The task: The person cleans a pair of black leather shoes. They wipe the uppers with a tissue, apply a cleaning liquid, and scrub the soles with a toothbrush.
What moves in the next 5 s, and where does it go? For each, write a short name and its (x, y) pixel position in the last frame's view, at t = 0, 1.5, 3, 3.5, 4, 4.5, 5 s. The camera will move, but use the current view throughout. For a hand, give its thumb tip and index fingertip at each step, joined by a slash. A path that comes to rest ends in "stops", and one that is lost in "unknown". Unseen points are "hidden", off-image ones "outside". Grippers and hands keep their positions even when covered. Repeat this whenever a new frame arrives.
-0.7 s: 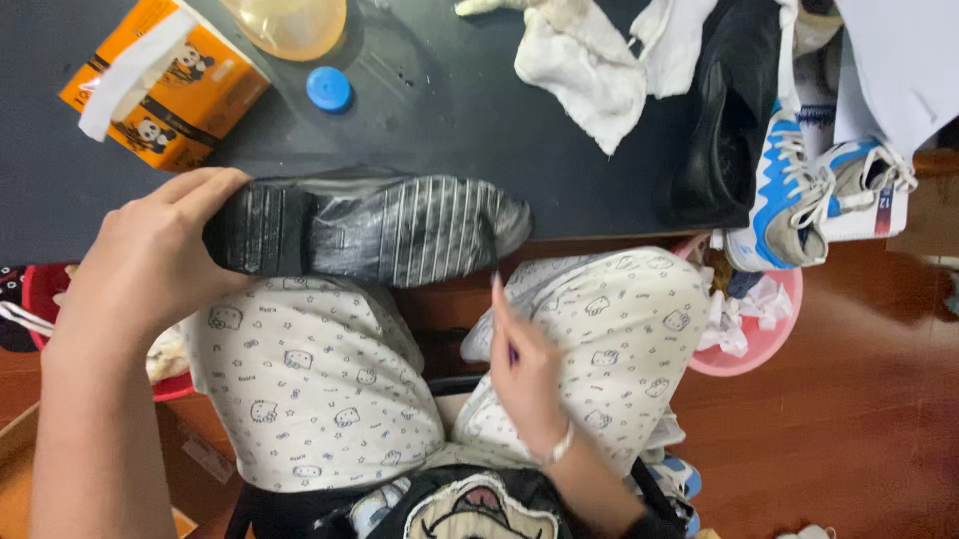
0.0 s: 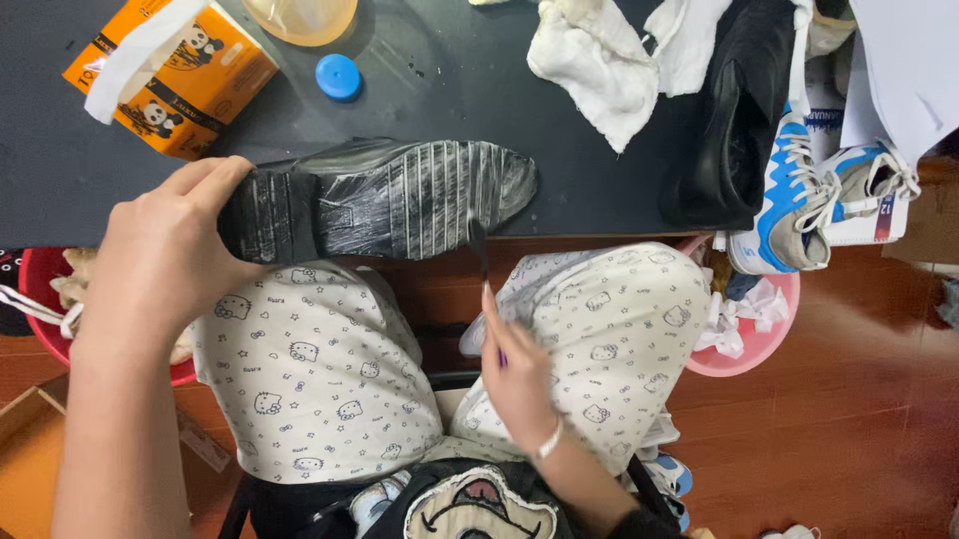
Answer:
black leather shoe: (381, 199) (380, 197) (363, 200) (379, 200) (404, 193) (407, 190) (422, 199)
toothbrush: (487, 287) (470, 235) (413, 260) (421, 269) (420, 277) (423, 307) (442, 300)
left hand: (260, 259)/(239, 162) (262, 257)/(239, 168) (260, 271)/(216, 159) (313, 269)/(194, 132) (365, 277)/(216, 170) (374, 273)/(231, 210) (388, 285)/(254, 218)
right hand: (490, 316)/(486, 272) (461, 270)/(448, 225) (437, 310)/(409, 267) (429, 310)/(403, 267) (437, 322)/(407, 280) (443, 351)/(420, 313) (462, 344)/(443, 311)

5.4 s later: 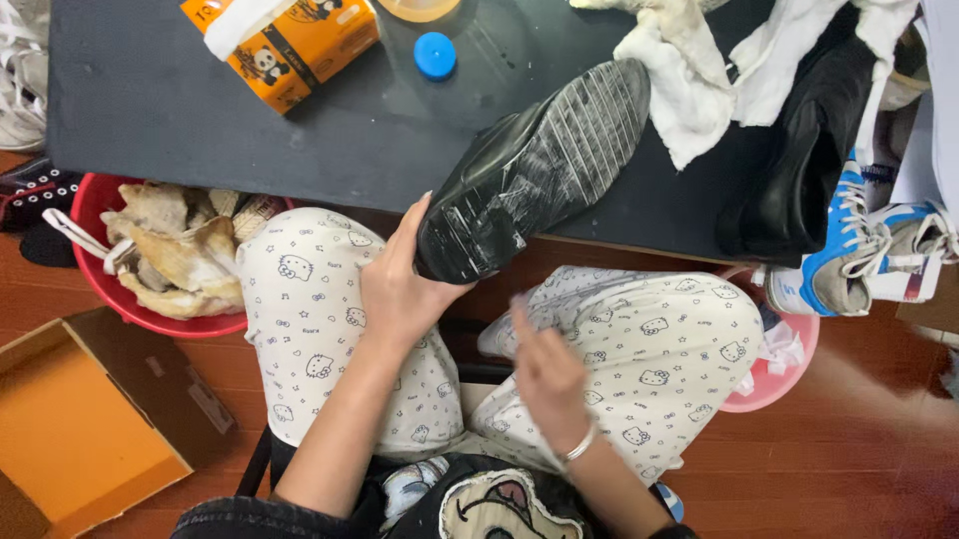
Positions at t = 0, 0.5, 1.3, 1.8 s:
toothbrush: (518, 302) (541, 310) (542, 293) (518, 268)
right hand: (524, 340)/(514, 304) (535, 346)/(524, 312) (555, 341)/(541, 300) (540, 326)/(525, 284)

